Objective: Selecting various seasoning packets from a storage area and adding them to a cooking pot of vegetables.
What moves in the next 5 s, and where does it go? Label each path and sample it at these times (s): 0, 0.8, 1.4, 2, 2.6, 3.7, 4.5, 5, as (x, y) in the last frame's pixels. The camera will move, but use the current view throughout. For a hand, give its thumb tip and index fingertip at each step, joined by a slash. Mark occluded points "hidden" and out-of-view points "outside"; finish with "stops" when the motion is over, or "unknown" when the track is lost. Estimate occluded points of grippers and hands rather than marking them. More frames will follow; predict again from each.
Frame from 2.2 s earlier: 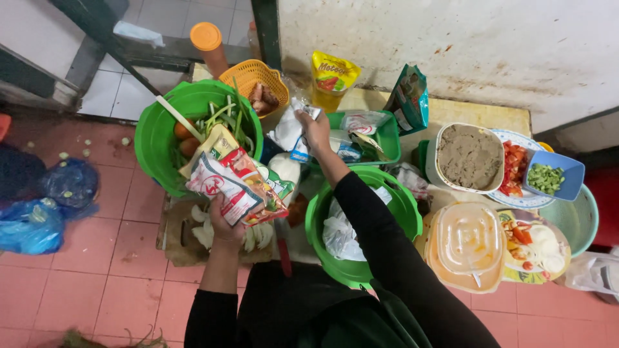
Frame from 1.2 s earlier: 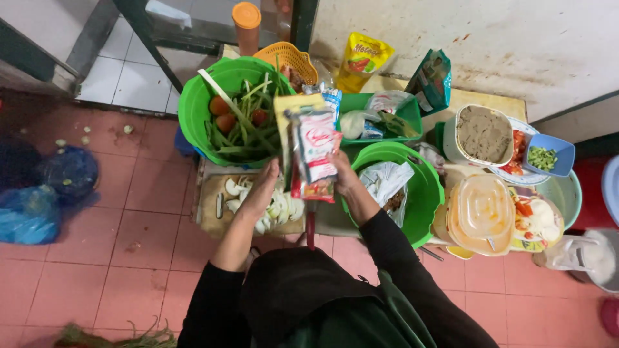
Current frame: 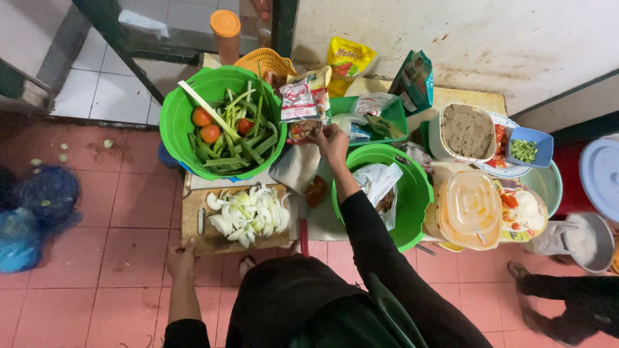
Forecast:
red and silver seasoning packet: (305, 129) (248, 213) (176, 240) (195, 247) (197, 247) (207, 240) (205, 244) (210, 245)
red-handled kitchen knife: (303, 226) (304, 221) (305, 218) (212, 249) (182, 241) (313, 223) (321, 232) (321, 232)
left hand: (194, 237)/(187, 245) (222, 207)/(222, 197) (164, 250)/(164, 248) (187, 245)/(184, 240) (195, 246)/(192, 247) (202, 245)/(198, 243) (204, 247)/(198, 242) (207, 246)/(202, 247)
right hand: (318, 129)/(325, 128) (282, 218)/(281, 217) (307, 240)/(312, 225) (226, 257)/(217, 236) (210, 250)/(206, 236) (327, 236)/(327, 220) (272, 215)/(266, 207) (205, 243)/(206, 241)

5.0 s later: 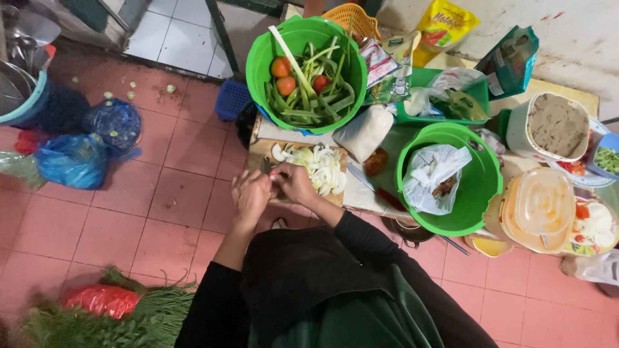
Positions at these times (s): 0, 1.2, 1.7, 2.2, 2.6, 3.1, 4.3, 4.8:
red and silver seasoning packet: (274, 180) (361, 244) outside outside outside outside outside outside
left hand: (270, 180)/(266, 181) (352, 246)/(354, 242) outside outside outside outside outside outside
right hand: (271, 176)/(272, 175) (350, 238)/(354, 224) outside outside outside outside outside outside

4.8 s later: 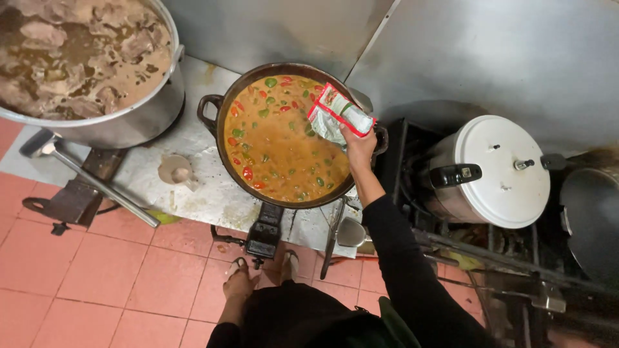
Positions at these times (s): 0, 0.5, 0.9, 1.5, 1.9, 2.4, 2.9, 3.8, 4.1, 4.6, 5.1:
red and silver seasoning packet: (339, 117) (343, 120) (343, 129) (358, 146) (353, 168) (270, 195) (230, 219) (192, 230) (190, 243) (226, 256) (234, 266)
long metal spatula: (364, 121) (364, 121) (364, 121) (364, 121) (364, 121) (401, 173) (389, 157) (278, 198) (286, 221) (385, 222) (396, 255)
left hand: (257, 275)/(245, 265) (216, 283)/(209, 276) (221, 271)/(217, 263) (246, 264)/(249, 252) (294, 237)/(295, 224) (273, 210)/(269, 199) (229, 238)/(230, 225) (190, 251)/(192, 242) (189, 261)/(190, 251) (225, 277)/(226, 264) (233, 287)/(233, 274)
right hand: (341, 123)/(352, 114) (342, 127)/(354, 120) (344, 135)/(357, 129) (356, 154)/(371, 150) (362, 177)/(357, 173) (350, 211)/(369, 202) (384, 217)/(394, 208) (316, 197)/(316, 196) (330, 215)/(330, 206) (407, 224)/(402, 199) (412, 230)/(410, 215)

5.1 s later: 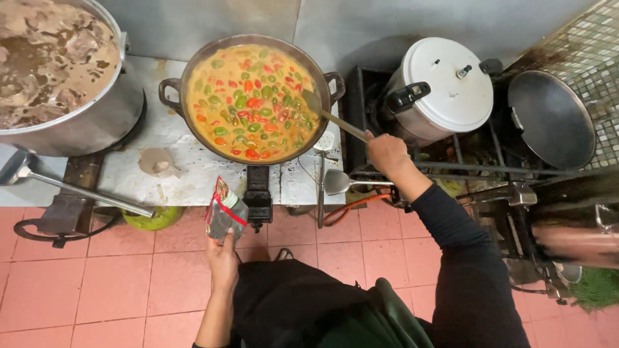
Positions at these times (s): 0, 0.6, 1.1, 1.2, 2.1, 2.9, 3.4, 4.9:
red and silver seasoning packet: (226, 211) (190, 206) (178, 203) (179, 200) (202, 182) (204, 188) (197, 184) (168, 193)
long metal spatula: (337, 121) (281, 161) (276, 134) (280, 123) (300, 57) (246, 75) (296, 80) (267, 144)
left hand: (230, 229)/(227, 218) (194, 226)/(192, 216) (182, 221)/(180, 210) (182, 219)/(181, 209) (208, 200)/(209, 198) (213, 205)/(207, 198) (204, 202)/(200, 195) (170, 212)/(171, 204)
right hand: (373, 143)/(369, 132) (308, 178)/(306, 168) (306, 164)/(306, 151) (317, 164)/(317, 147) (338, 81)/(334, 70) (297, 86)/(279, 76) (351, 109)/(339, 95) (300, 176)/(302, 164)

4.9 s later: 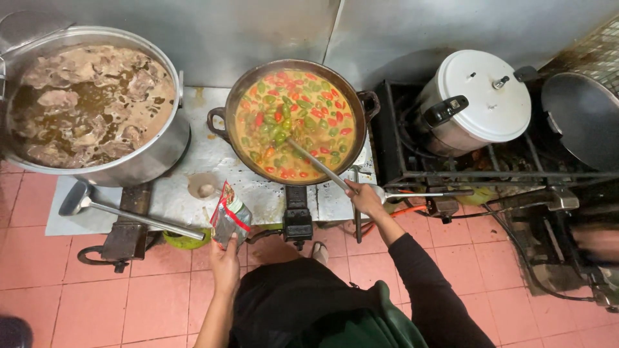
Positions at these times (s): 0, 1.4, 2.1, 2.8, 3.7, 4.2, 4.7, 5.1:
red and silver seasoning packet: (230, 216) (240, 206) (237, 207) (239, 207) (237, 210) (239, 212) (248, 210) (244, 213)
long metal spatula: (316, 163) (322, 135) (317, 158) (380, 117) (325, 179) (332, 154) (369, 120) (336, 134)
left hand: (234, 234)/(233, 226) (244, 224)/(243, 216) (242, 226)/(241, 217) (242, 225)/(238, 212) (241, 229)/(239, 220) (242, 231)/(240, 222) (250, 228)/(248, 218) (246, 232)/(248, 224)
right hand: (346, 192)/(346, 179) (343, 158)/(342, 149) (350, 184)/(349, 172) (410, 142)/(406, 129) (350, 198)/(349, 186) (358, 183)/(358, 171) (396, 159)/(392, 141) (362, 165)/(357, 149)

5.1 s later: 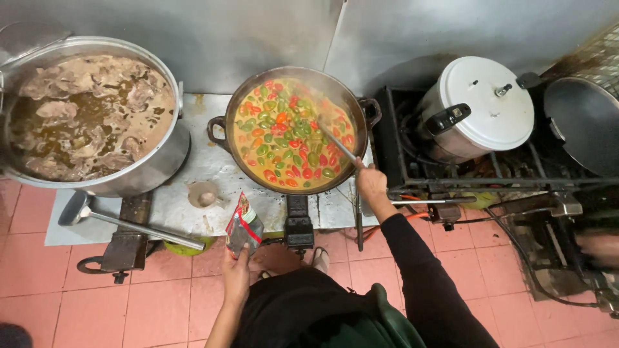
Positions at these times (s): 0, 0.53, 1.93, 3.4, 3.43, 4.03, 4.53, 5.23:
red and silver seasoning packet: (244, 226) (240, 223) (259, 211) outside outside outside outside outside
long metal spatula: (337, 143) (311, 177) (338, 162) hidden hidden hidden hidden hidden
left hand: (246, 245)/(248, 237) (243, 243)/(241, 233) (255, 225)/(252, 212) (508, 330)/(507, 321) (511, 326)/(508, 319) outside outside outside
right hand: (362, 175)/(358, 158) (334, 197)/(333, 185) (368, 203)/(365, 183) outside outside outside outside outside

